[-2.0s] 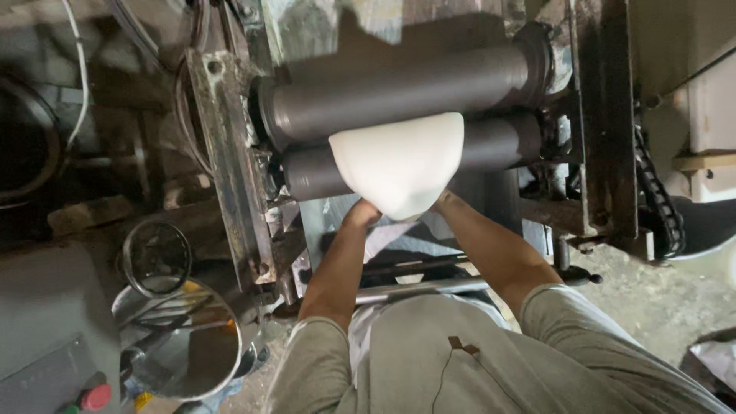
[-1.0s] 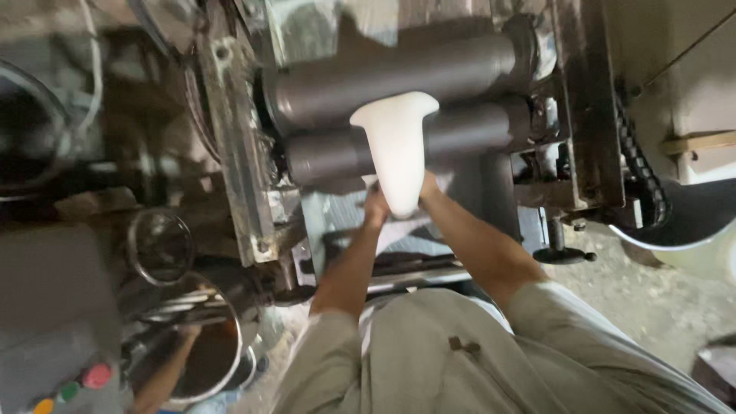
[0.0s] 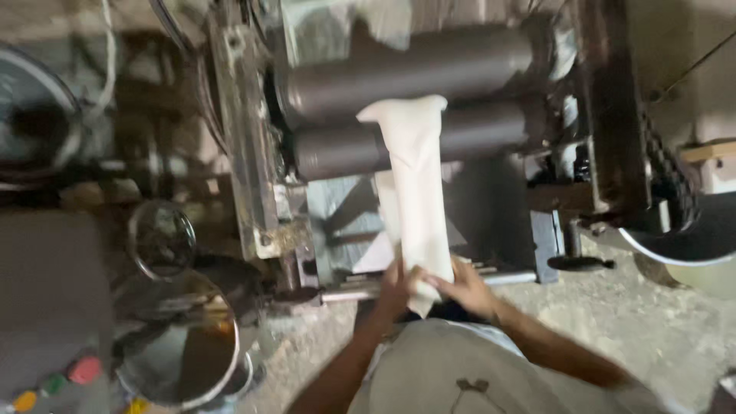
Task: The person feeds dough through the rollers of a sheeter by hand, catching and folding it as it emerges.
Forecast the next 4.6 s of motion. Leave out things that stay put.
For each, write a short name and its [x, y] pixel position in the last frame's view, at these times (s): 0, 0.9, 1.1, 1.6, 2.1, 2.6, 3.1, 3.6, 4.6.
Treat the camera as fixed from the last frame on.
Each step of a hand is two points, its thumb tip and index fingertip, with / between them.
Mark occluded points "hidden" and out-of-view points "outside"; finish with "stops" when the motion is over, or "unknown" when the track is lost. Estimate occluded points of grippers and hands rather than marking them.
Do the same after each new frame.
white sheet of dough: [417, 198] [417, 167] [417, 173] [400, 151] [415, 140] [412, 164] [410, 186] [411, 184] [413, 165]
left hand: [422, 269]/[421, 259] [400, 176]/[398, 168] [394, 168]/[364, 145] [404, 196]/[386, 176] [397, 144]/[410, 149] [358, 229]/[364, 224] [401, 195]/[398, 190] [397, 189]/[393, 195] [420, 233]/[410, 205]
right hand: [433, 277]/[430, 256] [457, 166]/[432, 163] [464, 164]/[454, 140] [419, 199]/[420, 170] [441, 151]/[424, 153] [478, 202]/[470, 196] [412, 184]/[408, 187] [406, 185]/[404, 192] [410, 242]/[409, 211]

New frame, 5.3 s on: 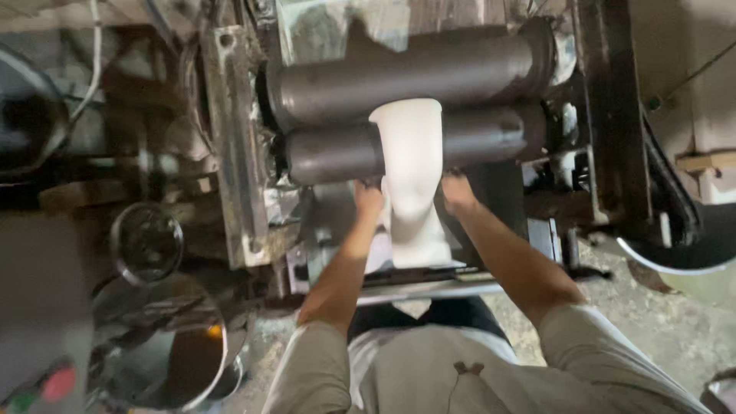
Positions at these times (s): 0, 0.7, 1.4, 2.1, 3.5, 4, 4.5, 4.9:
white sheet of dough: [412, 175] [403, 178] [395, 149] [368, 152] [401, 170] [398, 220] [400, 183] [405, 213]
left hand: [379, 183]/[378, 176] [395, 184]/[380, 170] [386, 184]/[372, 174] [382, 215]/[372, 213] [387, 197]/[384, 198] [376, 254]/[392, 247] [381, 248]/[388, 243] [378, 245]/[388, 252]
right hand: [441, 169]/[425, 171] [429, 170]/[423, 162] [409, 186]/[406, 172] [414, 182]/[411, 175] [397, 202]/[396, 209] [427, 241]/[409, 243] [426, 241]/[416, 244] [422, 239]/[416, 237]

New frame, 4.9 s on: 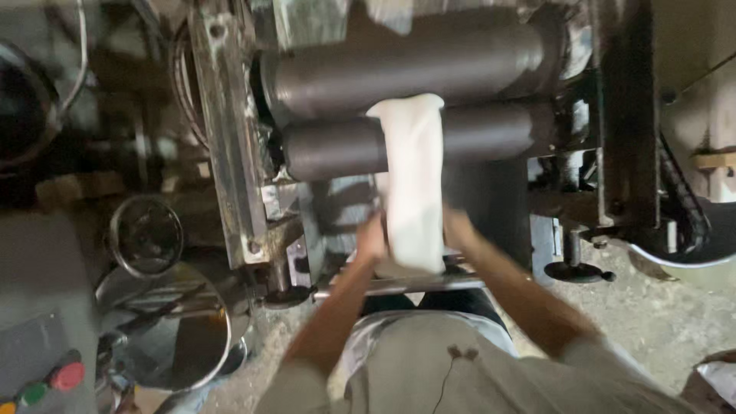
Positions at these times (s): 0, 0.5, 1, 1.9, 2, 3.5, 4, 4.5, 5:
white sheet of dough: [413, 181] [417, 143] [411, 152] [415, 146] [420, 147] [420, 156] [413, 184] [422, 138] [413, 181]
left hand: [384, 213]/[394, 220] [392, 169]/[402, 166] [393, 197]/[349, 169] [403, 146]/[398, 144] [401, 143]/[398, 136] [397, 170]/[390, 171] [398, 245]/[405, 229] [391, 196]/[401, 199] [383, 209]/[370, 193]
right hand: [429, 208]/[422, 205] [444, 176]/[419, 173] [466, 191]/[474, 155] [433, 168]/[425, 162] [444, 164]/[432, 158] [413, 165]/[402, 171] [449, 218]/[425, 229] [441, 187]/[425, 183] [437, 190]/[431, 197]

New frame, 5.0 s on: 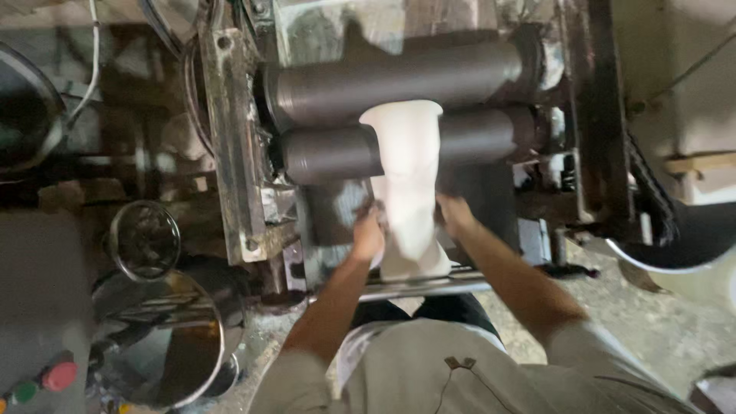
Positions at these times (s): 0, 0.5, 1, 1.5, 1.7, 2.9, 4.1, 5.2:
white sheet of dough: [407, 182] [408, 172] [408, 149] [399, 134] [403, 130] [412, 165] [405, 158] [400, 163]
left hand: [379, 208]/[367, 193] [383, 205]/[394, 210] [379, 202]/[349, 175] [398, 176]/[390, 164] [403, 157]/[395, 153] [401, 174]/[399, 166] [390, 210]/[396, 212] [392, 169]/[386, 159]
right hand: [429, 189]/[424, 197] [444, 199]/[423, 200] [449, 190]/[464, 165] [415, 175]/[414, 159] [418, 161]/[416, 149] [409, 165]/[404, 164] [431, 199]/[412, 200] [430, 152]/[409, 153]

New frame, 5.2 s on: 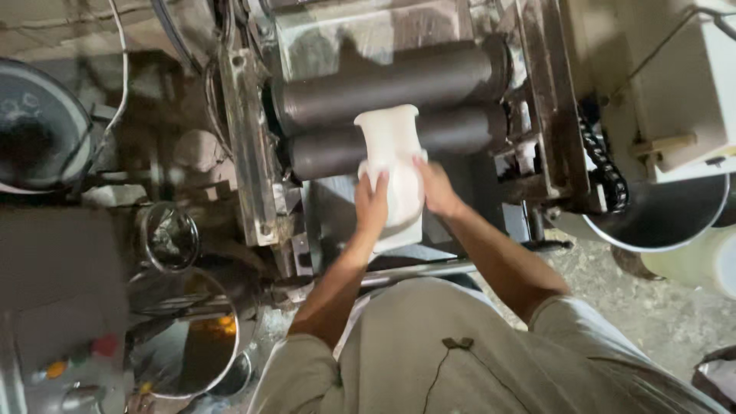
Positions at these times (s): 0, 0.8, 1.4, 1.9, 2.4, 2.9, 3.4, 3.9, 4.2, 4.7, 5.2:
white sheet of dough: [392, 173] [391, 138] [400, 139] [402, 171] [411, 192] [408, 185] [405, 179] [405, 195] [403, 179] [409, 176] [391, 149]
left hand: [384, 177]/[379, 170] [395, 181]/[385, 171] [385, 151]/[371, 148] [360, 212]/[366, 207] [413, 205]/[412, 195] [412, 201]/[412, 194] [393, 227]/[393, 216] [378, 193]/[377, 186] [379, 200]/[381, 204] [386, 199]/[355, 172] [400, 197]/[387, 177]
right hand: [418, 161]/[401, 164] [413, 175]/[408, 168] [426, 147]/[426, 148] [453, 183]/[436, 192] [412, 192]/[401, 199] [409, 194]/[401, 203] [422, 215]/[416, 222] [431, 175]/[420, 169] [427, 186]/[416, 189] [450, 196]/[454, 170] [412, 196]/[413, 183]

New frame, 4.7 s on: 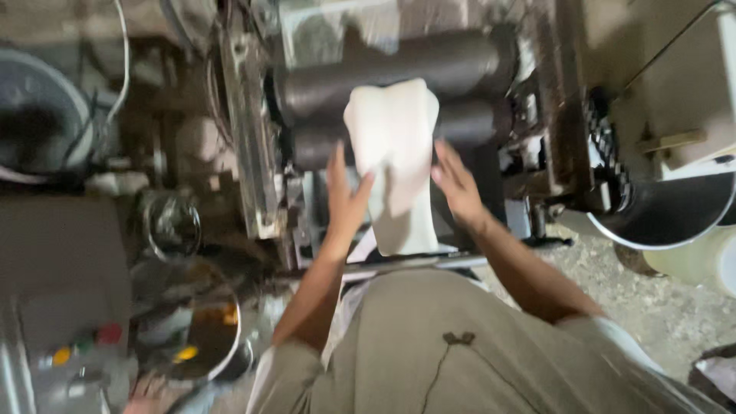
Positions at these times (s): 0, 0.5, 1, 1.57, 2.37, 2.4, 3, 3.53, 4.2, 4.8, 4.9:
white sheet of dough: [394, 155] [379, 128] [395, 125] [404, 157] [411, 182] [415, 185] [406, 182] [403, 174] [403, 177] [396, 126] [388, 127]
left hand: [370, 178]/[339, 151] [387, 177]/[375, 157] [393, 138]/[377, 152] [349, 210]/[358, 214] [403, 203]/[408, 194] [406, 203]/[410, 193] [404, 203]/[405, 188] [374, 197]/[373, 181] [392, 181]/[396, 186] [397, 184]/[384, 162] [396, 176]/[386, 157]
right hand: [434, 176]/[441, 150] [399, 176]/[401, 164] [409, 146]/[409, 140] [461, 187]/[451, 189] [414, 200]/[406, 205] [415, 200]/[406, 205] [413, 205]/[406, 208] [432, 169]/[416, 170] [424, 175]/[406, 181] [414, 181]/[410, 166] [410, 172]/[409, 152]

